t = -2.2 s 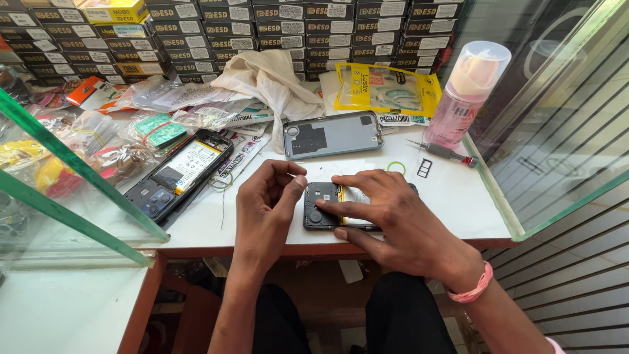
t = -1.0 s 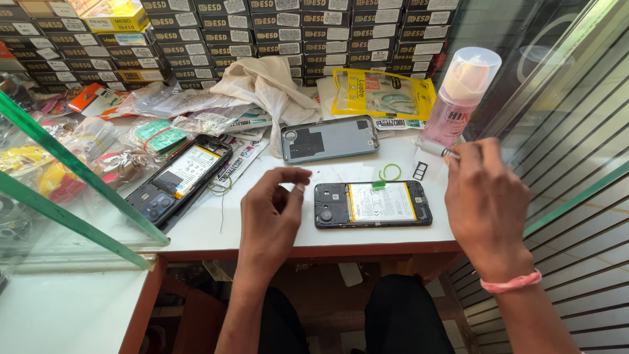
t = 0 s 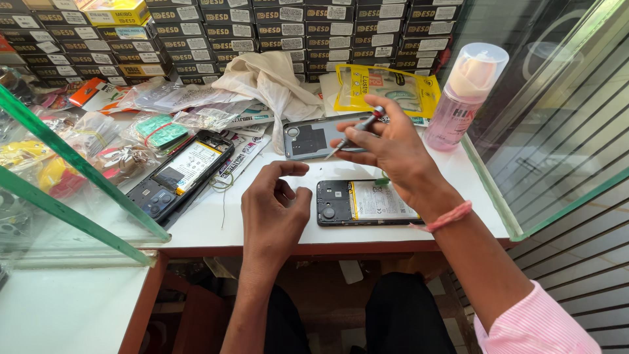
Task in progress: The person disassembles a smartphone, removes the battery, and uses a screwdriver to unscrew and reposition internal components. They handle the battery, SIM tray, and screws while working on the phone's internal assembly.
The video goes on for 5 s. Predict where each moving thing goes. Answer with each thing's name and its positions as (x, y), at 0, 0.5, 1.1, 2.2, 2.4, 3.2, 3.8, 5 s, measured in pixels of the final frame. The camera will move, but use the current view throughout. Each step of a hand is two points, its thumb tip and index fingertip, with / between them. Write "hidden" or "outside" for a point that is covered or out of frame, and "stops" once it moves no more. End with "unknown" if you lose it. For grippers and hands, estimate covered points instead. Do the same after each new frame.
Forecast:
grey precision screwdriver with red cap: (357, 130) (352, 127) (346, 134) (372, 145) (370, 145) (364, 147) (359, 147) (357, 152)
left hand: (302, 191)/(303, 172) (333, 202)/(331, 191) (333, 201)/(331, 192) (340, 204)/(338, 194) (340, 203)/(337, 193) (340, 203)/(339, 193) (338, 207)/(344, 184) (342, 203)/(341, 191)
right hand: (354, 130)/(369, 100) (337, 136)/(359, 88) (332, 148)/(350, 95) (354, 153)/(381, 102) (352, 156)/(377, 103) (346, 161)/(370, 105) (350, 160)/(361, 109) (343, 164)/(355, 110)

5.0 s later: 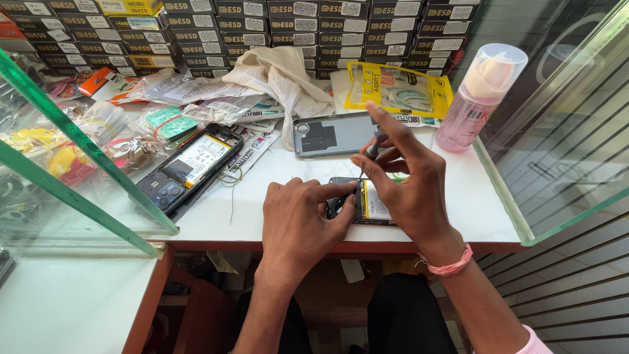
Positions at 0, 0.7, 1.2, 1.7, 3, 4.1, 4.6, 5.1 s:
right hand: (356, 161)/(371, 106) (371, 151)/(379, 113) (359, 148)/(364, 105) (356, 145)/(363, 108) (356, 152)/(365, 114) (364, 157)/(364, 116) stops

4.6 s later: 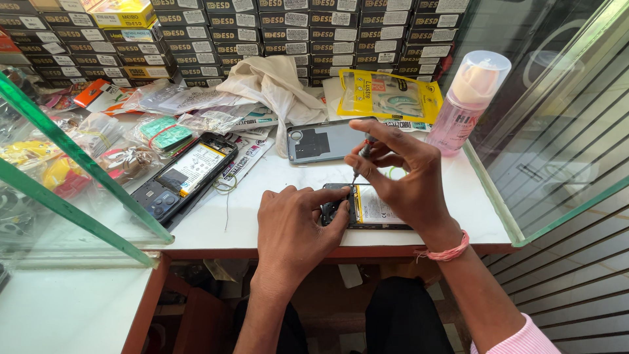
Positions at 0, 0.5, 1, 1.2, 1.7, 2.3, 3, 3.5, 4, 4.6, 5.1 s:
right hand: (349, 163)/(354, 124) (353, 161)/(358, 126) (361, 162)/(360, 121) (353, 161)/(358, 126) (357, 154)/(361, 119) (363, 163)/(356, 116) (363, 163)/(355, 118) (348, 165)/(354, 126) (352, 162)/(355, 120) (346, 168)/(354, 134) (358, 168)/(349, 118)

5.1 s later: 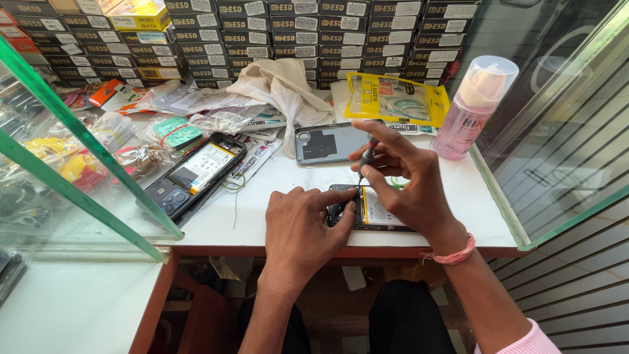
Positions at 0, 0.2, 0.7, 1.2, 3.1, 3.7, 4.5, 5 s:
left hand: (353, 206)/(352, 195) (352, 206)/(351, 194) (245, 193)/(238, 179) (242, 200)/(249, 185) (239, 162)/(231, 158) (239, 183)/(253, 171) (246, 191)/(257, 174) (248, 196)/(260, 185)

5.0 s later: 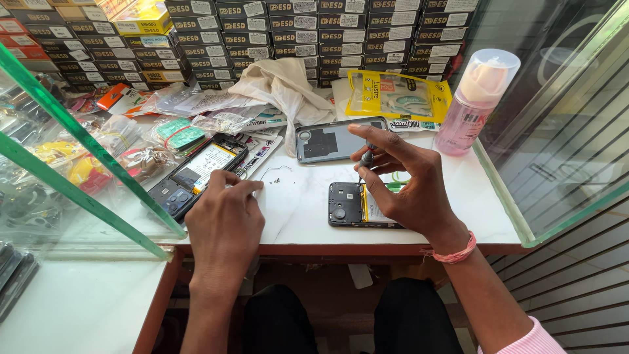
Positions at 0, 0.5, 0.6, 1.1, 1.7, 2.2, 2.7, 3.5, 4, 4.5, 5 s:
grey precision screwdriver with red cap: (367, 158) (366, 158) (366, 157) (366, 158) (366, 158) (369, 158) (371, 157) (339, 137) (316, 149) (355, 140) (400, 161)
left hand: (249, 195)/(261, 184) (261, 192)/(269, 173) (262, 188)/(270, 168) (274, 186)/(285, 176) (277, 188)/(288, 171) (297, 186)/(305, 163) (290, 183)/(298, 157) (268, 180)/(277, 161) (267, 182)/(276, 164) (275, 173)/(280, 162) (315, 152)/(318, 164)
right hand: (362, 171)/(354, 126) (362, 171)/(354, 126) (362, 171)/(354, 127) (362, 171)/(354, 127) (362, 171)/(355, 125) (365, 168)/(358, 126) (367, 167)/(364, 121) (331, 150)/(337, 94) (308, 161)/(308, 108) (347, 150)/(359, 99) (393, 162)/(410, 121)

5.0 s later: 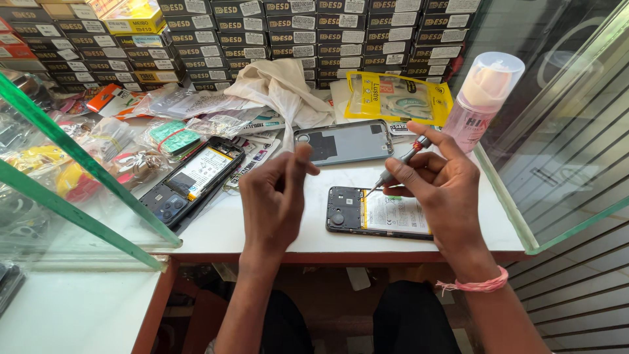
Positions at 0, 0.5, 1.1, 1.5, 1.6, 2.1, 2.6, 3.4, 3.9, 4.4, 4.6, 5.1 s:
grey precision screwdriver with red cap: (398, 165) (386, 181) (380, 186) stops
left hand: (311, 157)/(314, 168) (344, 224)/(347, 213) (346, 225)/(347, 212) (349, 225)/(347, 212) (349, 225)/(346, 212) (349, 224)/(347, 212) (349, 225)/(346, 213) (347, 223)/(346, 213) (354, 221)/(346, 213) (354, 231)/(346, 212) (348, 229)/(345, 212) (342, 228)/(344, 214)
right hand: (392, 166)/(408, 124) (380, 184)/(387, 140) (374, 189)/(379, 147) (373, 188)/(378, 150) (373, 188)/(378, 150) (375, 185)/(380, 151) (378, 185)/(382, 149) (377, 186)/(382, 147) (378, 188)/(381, 145) (380, 183)/(385, 142) (380, 183)/(387, 142) (376, 186)/(383, 146)

